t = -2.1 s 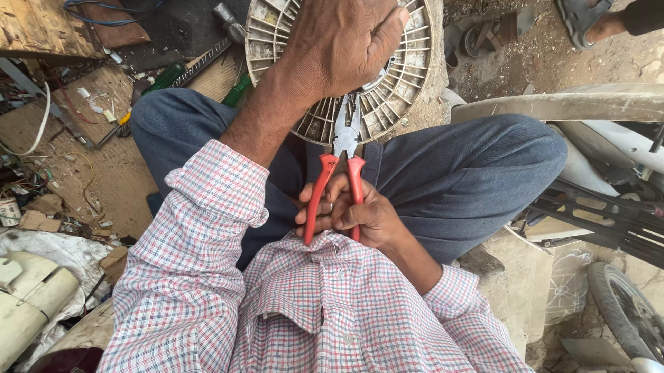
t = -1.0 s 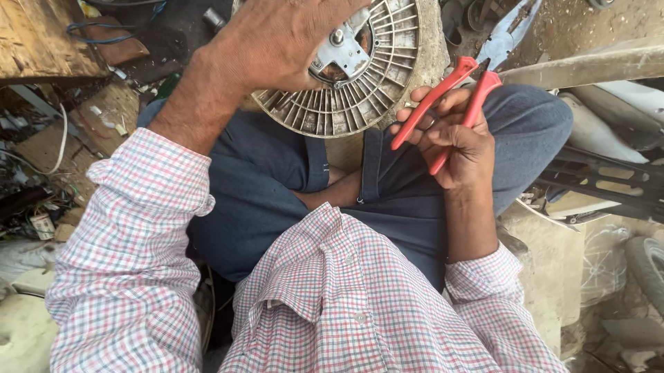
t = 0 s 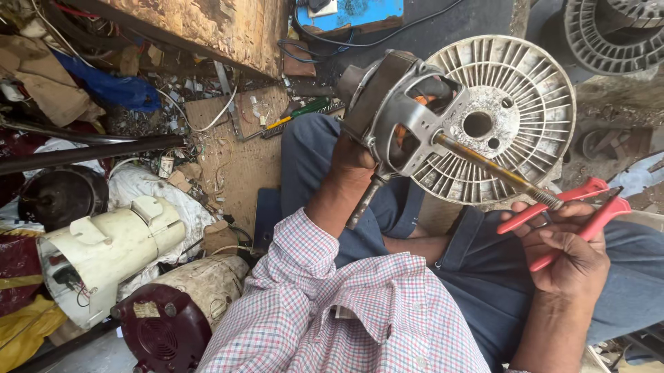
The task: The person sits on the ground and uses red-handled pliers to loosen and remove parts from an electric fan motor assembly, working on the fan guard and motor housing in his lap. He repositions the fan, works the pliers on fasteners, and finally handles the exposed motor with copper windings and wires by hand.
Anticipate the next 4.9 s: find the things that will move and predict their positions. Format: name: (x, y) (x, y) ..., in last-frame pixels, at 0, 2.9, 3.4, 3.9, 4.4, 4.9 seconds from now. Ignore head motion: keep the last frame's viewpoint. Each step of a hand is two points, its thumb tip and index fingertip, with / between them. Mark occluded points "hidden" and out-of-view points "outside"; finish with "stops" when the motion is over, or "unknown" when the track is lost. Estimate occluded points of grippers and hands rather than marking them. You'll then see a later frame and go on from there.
red-handled pliers: (606, 197) (450, 217) (458, 218) (482, 223) (479, 229) (438, 220)
metal fan motor with shaft: (403, 116) hidden hidden (477, 116) (469, 123) (470, 123)
right hand: (546, 239)/(561, 219) (427, 280)/(430, 245) (443, 268)/(425, 228) (490, 257)/(448, 237) (480, 281)/(461, 278) (437, 265)/(395, 249)

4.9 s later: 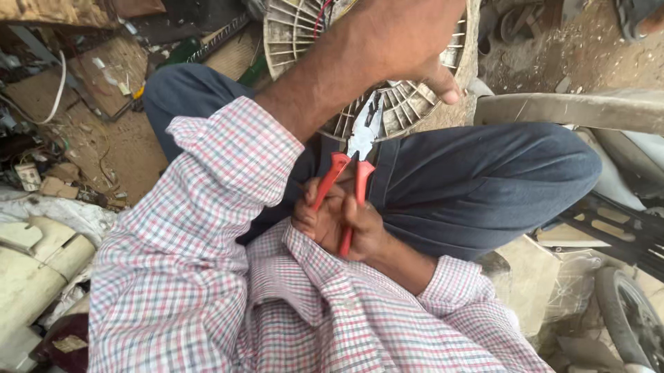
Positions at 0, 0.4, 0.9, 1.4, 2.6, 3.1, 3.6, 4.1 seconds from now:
red-handled pliers: (353, 163) (398, 160) (412, 161) (348, 159) (358, 144) (372, 149) (416, 142) (360, 163)
metal fan motor with shaft: (367, 37) (369, 32) (369, 47) (367, 39) (376, 14) (375, 17) (368, 35) (368, 38)
left hand: (449, 98)/(431, 21) (451, 96)/(433, 28) (439, 111)/(424, 37) (444, 105)/(425, 26) (449, 69)/(421, 0) (450, 74)/outside (435, 92)/(421, 20) (441, 98)/(422, 30)
right hand: (359, 212)/(318, 204) (416, 200)/(378, 202) (431, 202)/(393, 201) (352, 191)/(311, 188) (340, 211)/(336, 180) (370, 226)/(346, 185) (437, 200)/(412, 199) (348, 230)/(325, 207)

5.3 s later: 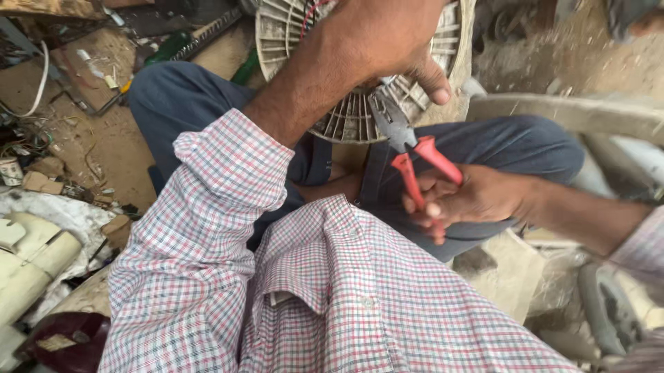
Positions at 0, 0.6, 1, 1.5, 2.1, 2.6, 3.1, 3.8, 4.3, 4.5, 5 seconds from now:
red-handled pliers: (412, 152) (366, 168) (397, 162) (344, 156) (364, 175) (400, 163) (370, 167) (397, 155) (505, 177) (482, 152) (461, 108)
metal fan motor with shaft: (362, 44) (361, 44) (363, 46) (367, 33) (362, 50) (363, 45) (362, 44) (365, 39) (362, 46) (361, 38) (360, 30)
left hand: (436, 100)/(416, 25) (437, 105)/(413, 36) (442, 101)/(422, 9) (443, 78)/(420, 17) (430, 104)/(413, 39) (437, 98)/(415, 30) (437, 100)/(421, 21) (437, 95)/(416, 17) (363, 106)/outside (349, 79)/outside (377, 73)/outside
right hand: (428, 213)/(410, 211) (361, 231)/(338, 213) (418, 218)/(386, 216) (322, 224)/(315, 192) (355, 249)/(342, 226) (413, 205)/(381, 197) (370, 220)/(339, 209) (411, 220)/(402, 210) (458, 232)/(450, 199) (484, 202)/(492, 162) (482, 154)/(495, 117)

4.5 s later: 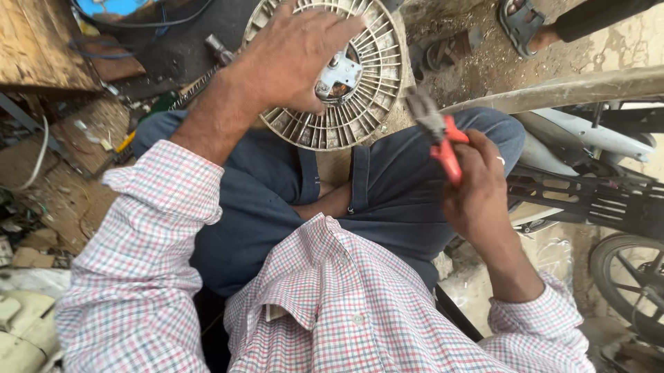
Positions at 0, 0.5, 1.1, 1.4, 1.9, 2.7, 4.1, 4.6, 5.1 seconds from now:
red-handled pliers: (444, 140) (417, 111) (414, 110) (412, 111) (413, 111) (413, 110) (408, 113) (410, 55) (405, 113)
left hand: (321, 104)/(360, 13) (343, 95)/(325, 22) (344, 95)/(327, 27) (342, 95)/(324, 25) (343, 98)/(323, 25) (341, 101)/(329, 34) (341, 97)/(326, 16) (332, 94)/(319, 28) (337, 93)/(325, 28)
right hand: (458, 182)/(454, 144) (445, 144)/(446, 111) (439, 138)/(438, 115) (441, 140)/(443, 121) (434, 138)/(437, 118) (439, 133)/(446, 97) (430, 144)/(445, 102) (436, 51)/(449, 19) (417, 134)/(434, 103)

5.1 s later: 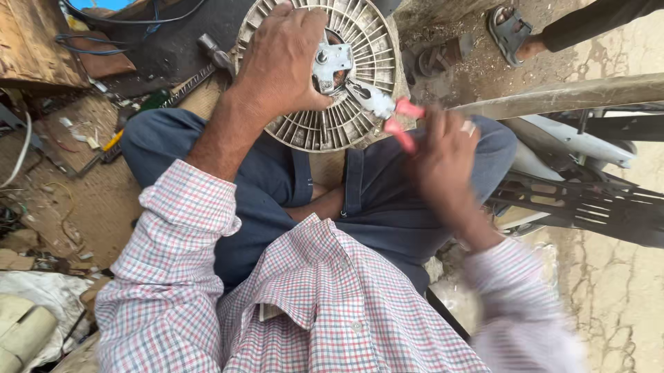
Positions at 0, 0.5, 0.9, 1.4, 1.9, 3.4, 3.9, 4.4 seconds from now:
red-handled pliers: (397, 116) (410, 97) (405, 105) (407, 98) (408, 51) (405, 92) (407, 104) (405, 45)
left hand: (330, 95)/(319, 31) (334, 92)/(323, 10) (334, 94)/(319, 22) (333, 93)/(316, 31) (332, 93)/(327, 6) (332, 97)/(327, 12) unknown
right hand: (409, 137)/(426, 107) (416, 113)/(441, 78) (405, 120)/(430, 96) (414, 112)/(439, 79) (421, 59)/(433, 12) (413, 104)/(430, 77) (424, 123)/(440, 90) (421, 57)/(426, 16)

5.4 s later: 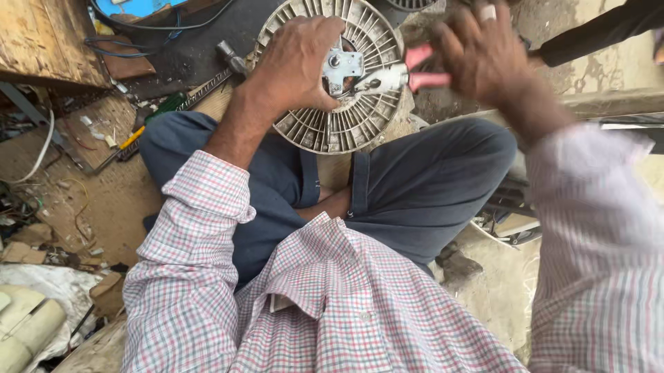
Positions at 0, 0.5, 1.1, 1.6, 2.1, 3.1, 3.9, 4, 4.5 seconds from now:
red-handled pliers: (414, 70) (415, 92) (398, 119) (405, 65) (391, 92) (406, 53) (430, 50) (440, 47) (439, 68)
left hand: (338, 101)/(335, 34) (342, 101)/(340, 36) (341, 100)/(333, 41) (330, 99)/(337, 29) (242, 101)/outside (144, 59)/(193, 41) (143, 39)/(209, 21) (146, 34)/(215, 18) (114, 36)/(199, 23)
right hand: (425, 71)/(439, 37) (412, 101)/(434, 65) (411, 143)/(428, 116) (423, 81)/(423, 30) (417, 112)/(414, 91) (384, 86)/(385, 75) (402, 74)/(402, 65) (409, 74)/(410, 64) (403, 107)/(406, 94)

